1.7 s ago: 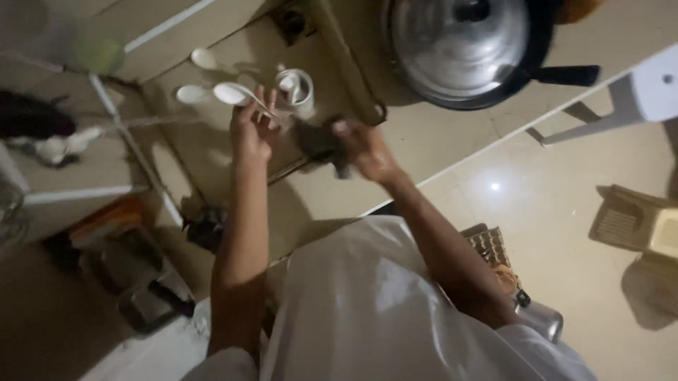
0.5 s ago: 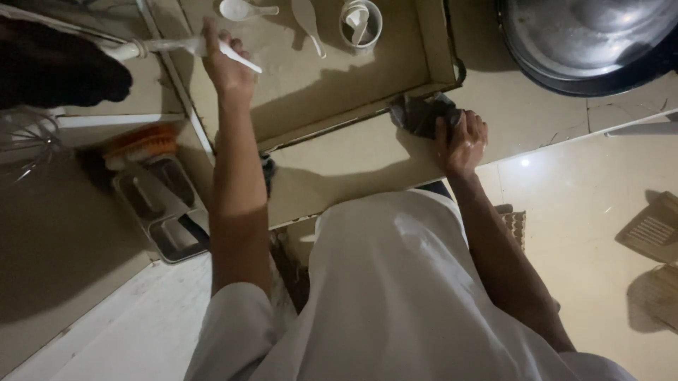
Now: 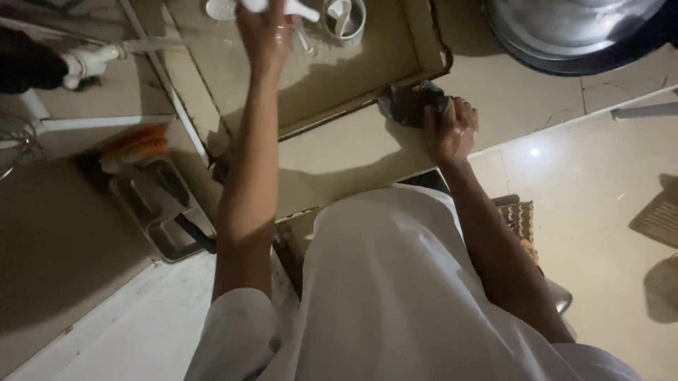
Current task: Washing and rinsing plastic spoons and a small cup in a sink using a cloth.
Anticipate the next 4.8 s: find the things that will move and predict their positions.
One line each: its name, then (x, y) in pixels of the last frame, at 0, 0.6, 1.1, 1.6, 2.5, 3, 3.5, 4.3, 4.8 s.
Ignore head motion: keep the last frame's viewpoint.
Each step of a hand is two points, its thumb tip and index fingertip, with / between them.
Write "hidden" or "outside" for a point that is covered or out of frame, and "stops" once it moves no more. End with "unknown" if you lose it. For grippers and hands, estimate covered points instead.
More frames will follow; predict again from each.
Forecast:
dark gray cloth: (413, 104) (407, 100) (404, 96) (403, 98) (404, 97) (402, 102) (402, 101) (401, 103) (395, 91)
white plastic soup spoon: (284, 6) outside outside outside outside outside outside outside outside
white plastic soup spoon: hidden hidden hidden hidden hidden hidden hidden (277, 26) (224, 34)
left hand: outside outside (331, 15)/outside outside (293, 17)/outside (309, 2)/outside (316, 15)/(323, 4) (290, 34)/(270, 31) (221, 46)/(234, 58)
right hand: (429, 108)/(442, 102) (424, 105)/(437, 99) (417, 107)/(433, 98) (419, 106)/(433, 98) (420, 106)/(434, 98) (419, 109)/(433, 105) (418, 109)/(432, 104) (416, 111)/(431, 100) (409, 102)/(426, 88)

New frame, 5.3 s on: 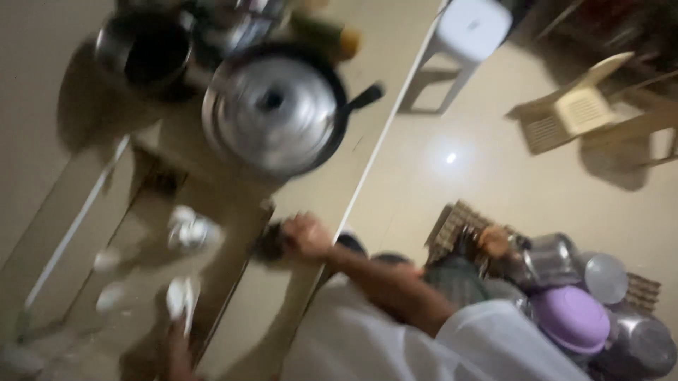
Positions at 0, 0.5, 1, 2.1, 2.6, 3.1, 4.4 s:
dark gray cloth: (270, 242) (272, 246) (259, 196) (182, 274) (194, 239) (151, 295) (302, 211)
white plastic soup spoon: (176, 302) (163, 282) (140, 247) hidden hidden (66, 274) (79, 305)
white plastic soup spoon: (192, 300) hidden hidden (175, 301) stops
left hand: (185, 306)/(185, 310) (201, 242)/(214, 237) (169, 257)/(174, 248) (203, 243)/(208, 256) (187, 244)/(163, 235) (85, 287)/(58, 254) (26, 320)/(83, 271)
right hand: (286, 245)/(287, 233) (275, 219)/(273, 222) (273, 164)/(261, 165) (179, 292)/(169, 274) (172, 189)/(171, 204) (177, 304)/(161, 285) (302, 213)/(297, 205)

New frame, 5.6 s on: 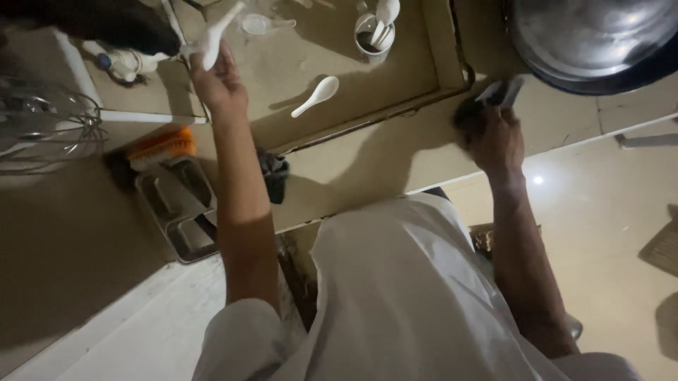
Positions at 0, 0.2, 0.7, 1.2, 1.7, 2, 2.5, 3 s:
dark gray cloth: (484, 109) (463, 120) (331, 36) outside (360, 4) (481, 2) (455, 92) (458, 109)
white plastic soup spoon: (217, 37) (222, 34) (319, 62) (293, 25) (341, 51) (276, 43) (220, 17) outside
left hand: (194, 52)/(207, 43) (218, 54)/(219, 46) (323, 80)/(305, 88) (288, 70)/(279, 55) (331, 81)/(324, 66) (265, 72)/(269, 64) (207, 9)/(201, 15) outside
right hand: (469, 131)/(482, 109) (477, 103)/(470, 97) (342, 34)/(339, 17) outside outside (486, 5)/outside (435, 102)/(440, 96) (438, 121)/(449, 113)

